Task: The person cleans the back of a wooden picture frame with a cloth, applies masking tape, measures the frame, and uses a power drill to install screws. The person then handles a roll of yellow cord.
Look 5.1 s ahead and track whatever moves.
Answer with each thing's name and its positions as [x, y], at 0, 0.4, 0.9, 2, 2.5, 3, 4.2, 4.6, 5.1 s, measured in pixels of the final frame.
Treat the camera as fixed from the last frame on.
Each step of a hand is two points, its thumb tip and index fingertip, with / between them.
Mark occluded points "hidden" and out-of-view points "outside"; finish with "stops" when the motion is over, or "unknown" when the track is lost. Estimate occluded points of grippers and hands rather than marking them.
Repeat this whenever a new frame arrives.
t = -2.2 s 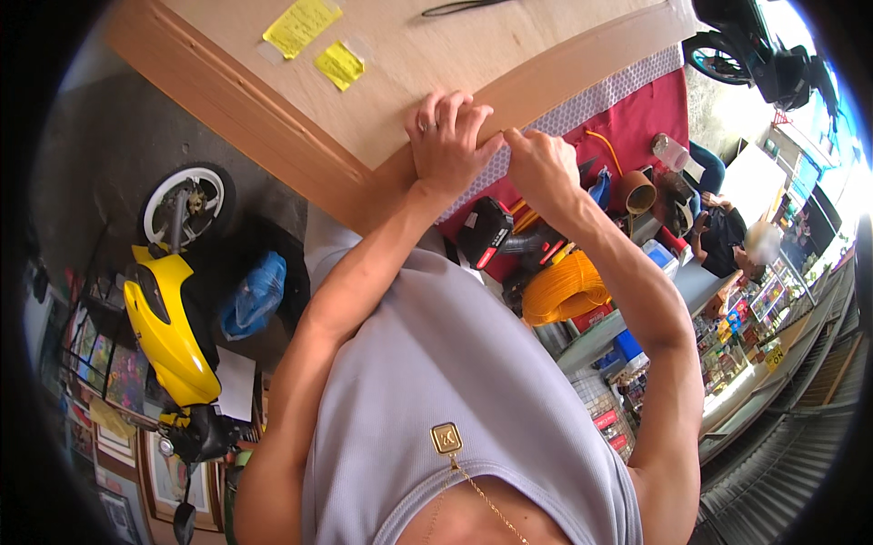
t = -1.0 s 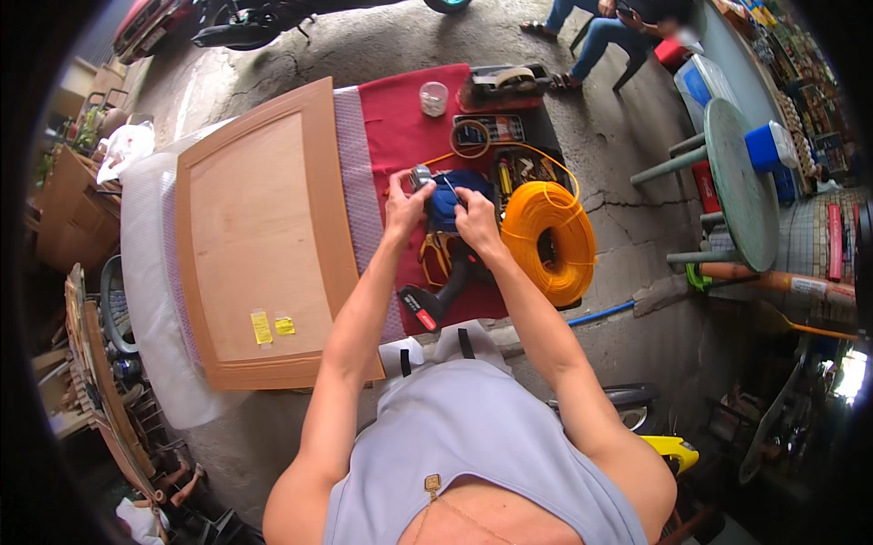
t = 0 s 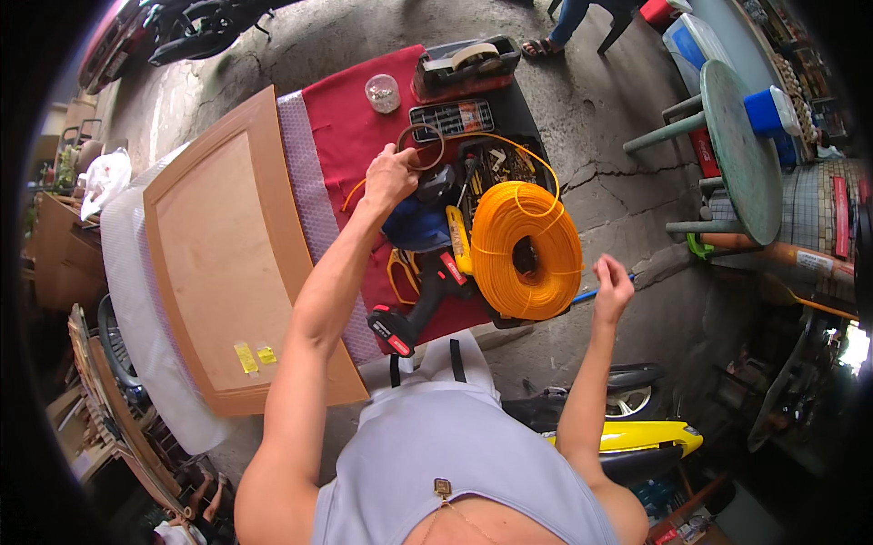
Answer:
brown tape roll: [420, 146] [395, 159] stops
clear plastic jar of screws: [382, 94] [382, 94] [380, 94] [316, 179] [259, 272] [229, 302] [216, 325] [206, 336] [218, 349]
left hand: [412, 174]/[415, 158] [378, 182]/[383, 174] [375, 105]/[371, 97] [312, 180]/[330, 167] [267, 284]/[272, 278] [215, 306]/[216, 301] [227, 306]/[225, 306] [202, 334]/[198, 328] [229, 346]/[228, 337]
right hand: [601, 261]/[602, 256] [611, 274]/[611, 268] [527, 174]/[522, 157] [428, 218]/[433, 173] [271, 272]/[266, 246] [248, 291]/[242, 273] [246, 329]/[232, 294] [235, 339]/[223, 306] [240, 347]/[232, 320]

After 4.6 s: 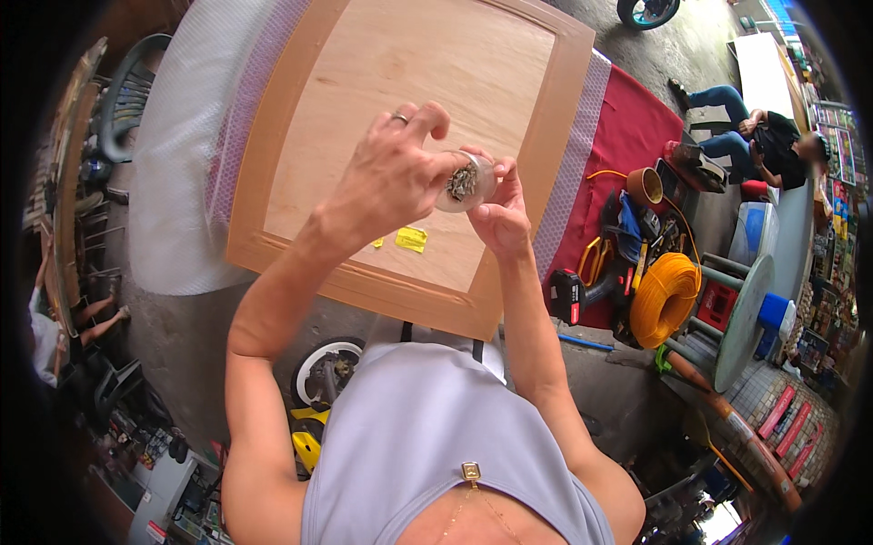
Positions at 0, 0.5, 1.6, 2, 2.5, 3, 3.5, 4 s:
clear plastic jar of screws: [462, 181] [430, 202] [704, 214] [689, 218] hidden hidden hidden hidden
black and red cordless drill: [591, 293] [591, 293] [591, 293] [591, 293] [590, 296] [648, 292] [477, 222] [486, 213]
left hand: [448, 172]/[452, 162] [399, 201]/[411, 190] [546, 141]/[551, 148] [383, 160]/[381, 158] [376, 168]/[376, 165] [394, 164]/[395, 161] [383, 159]/[383, 155] [387, 168]/[393, 164]
right hand: [477, 212]/[498, 167] [445, 218]/[447, 180] [692, 222]/[708, 204] [687, 228]/[696, 205] [585, 306]/[582, 282] [618, 315]/[621, 297] [455, 236]/[449, 223] [435, 163]/[440, 159]

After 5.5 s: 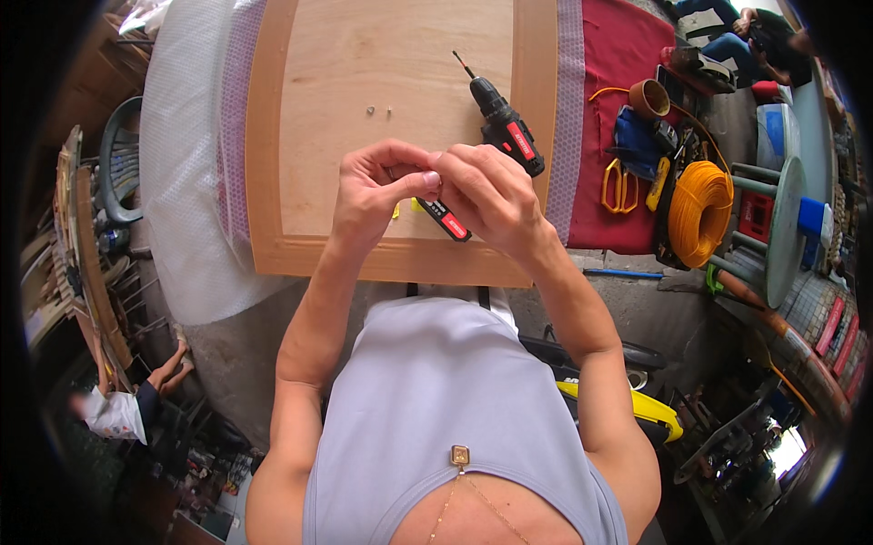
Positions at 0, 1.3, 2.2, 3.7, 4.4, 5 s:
black and red cordless drill: [494, 157] [494, 157] [593, 275] [608, 220] [606, 214] [612, 201]
small metal hanger ring: hidden [351, 154] hidden [540, 155] stops
small silver screw: hidden [356, 158] hidden [542, 159] stops
left hand: [427, 174]/[433, 154] [350, 163]/[355, 154] [527, 161]/[530, 155] stops
right hand: [441, 176]/[440, 156] [402, 167]/[432, 152] [567, 290]/[605, 253] [608, 234]/[606, 201] [607, 225]/[604, 198] [611, 208]/[603, 181]

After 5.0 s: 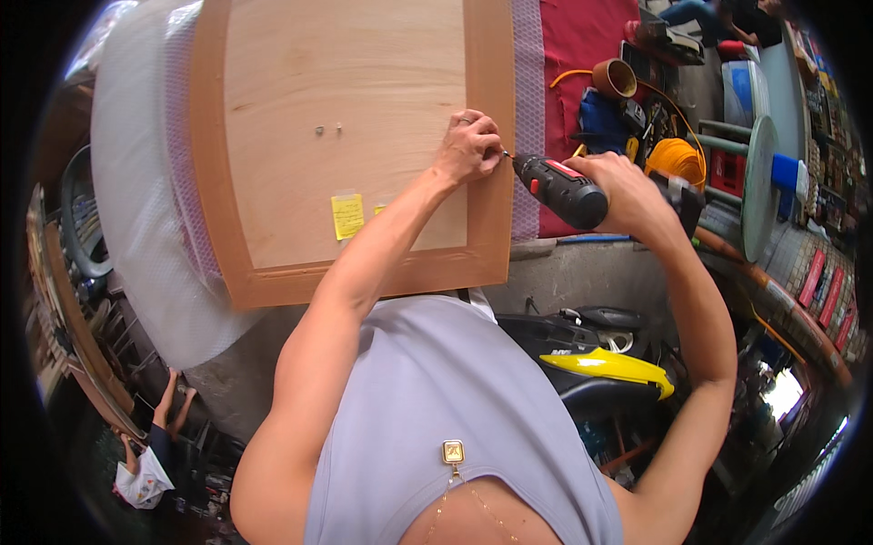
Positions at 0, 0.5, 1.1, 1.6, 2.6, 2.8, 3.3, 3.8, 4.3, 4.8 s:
black and red cordless drill: [580, 193] [462, 170] [456, 179] [456, 179] [456, 179] [456, 179] [456, 179] [444, 164] [474, 186] [386, 203]
small metal hanger ring: [319, 131] [303, 140] [283, 152] [253, 187] [297, 262] [298, 262] [278, 264] [213, 211] [215, 196] [216, 195]
small silver screw: [338, 129] [338, 129] [343, 120] [245, 191] hidden hidden [279, 268] hidden hidden hidden
left hand: [495, 154]/[497, 151] [331, 132]/[330, 122] [284, 150]/[285, 152] [254, 181]/[261, 185] [299, 244]/[292, 226] [296, 245]/[295, 227] [289, 256]/[284, 241] [221, 208]/[221, 210] [220, 192]/[220, 192] [220, 191]/[219, 192]
right hand: [579, 209]/[570, 181] [451, 186]/[445, 135] [358, 124]/[355, 118] [271, 190]/[267, 161] [317, 260]/[322, 228] [317, 257]/[318, 228] [289, 255]/[286, 219] [384, 194]/[387, 149] [413, 213]/[423, 174] [300, 267]/[308, 246]

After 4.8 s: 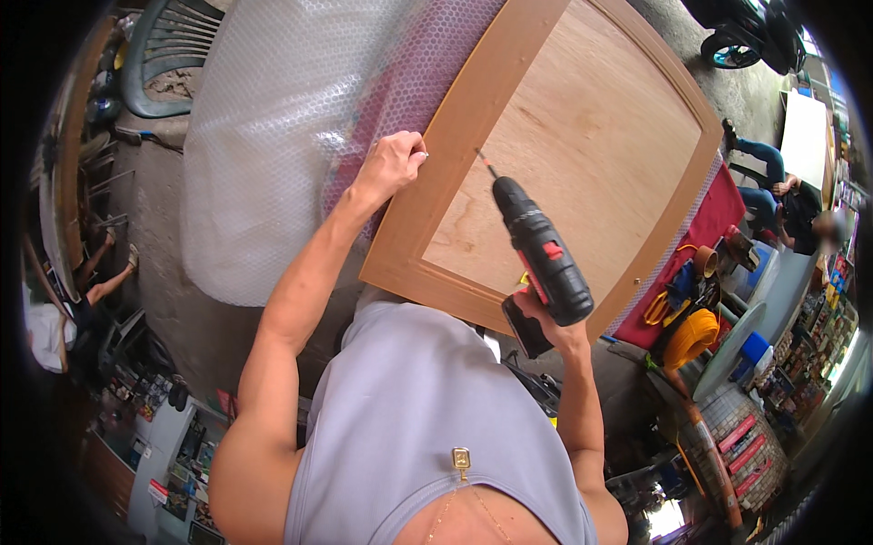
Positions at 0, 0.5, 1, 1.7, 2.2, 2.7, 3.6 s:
black and red cordless drill: [543, 262] [517, 252] [531, 230] [557, 221] [553, 219] [555, 206] [520, 200]
left hand: [422, 151]/[417, 150] [427, 151]/[420, 151] [428, 150]/[421, 151] [432, 152]/[428, 153] [431, 151]/[427, 152] [432, 151]/[428, 151] [443, 158]/[430, 137]
right hand: [512, 300]/[525, 286] [493, 283]/[496, 263] [523, 255]/[524, 224] [543, 252]/[539, 224] [542, 249]/[537, 221] [553, 214]/[520, 170] [512, 224]/[493, 178]

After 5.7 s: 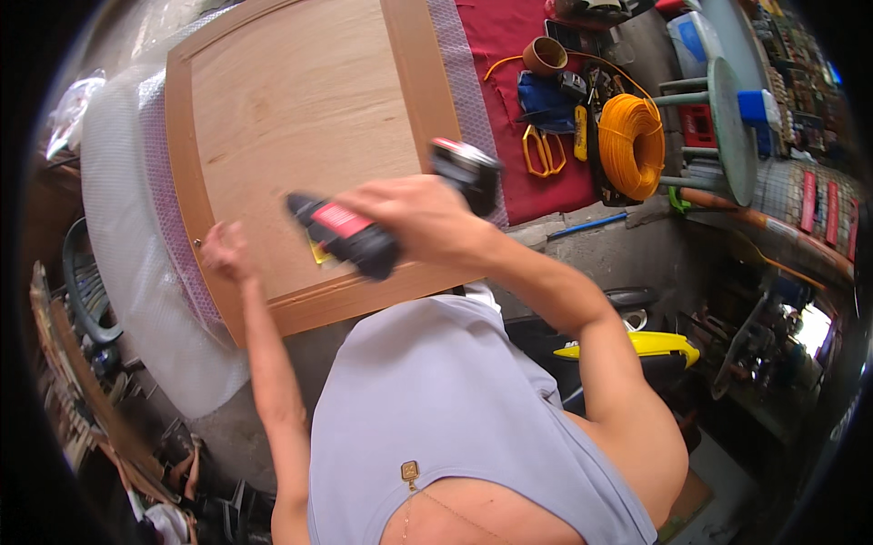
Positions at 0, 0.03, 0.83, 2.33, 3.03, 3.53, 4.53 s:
black and red cordless drill: [382, 218] [420, 209] [538, 164] stops
coil of yellow cord: [630, 146] [630, 146] [630, 146] [626, 143] [400, 221] [372, 240] [376, 237]
left hand: [233, 225]/[220, 227] [268, 215]/[253, 213] [433, 162]/[424, 157] [432, 186]/[411, 159] [366, 170]/[378, 132] [322, 243]/[324, 216] [351, 179]/[348, 172]
right hand: [379, 243]/[345, 199] [414, 236]/[384, 194] [504, 167]/[495, 135] [591, 145]/[637, 121] [420, 270]/[374, 259] [390, 213]/[388, 205] [433, 178]/[437, 172]

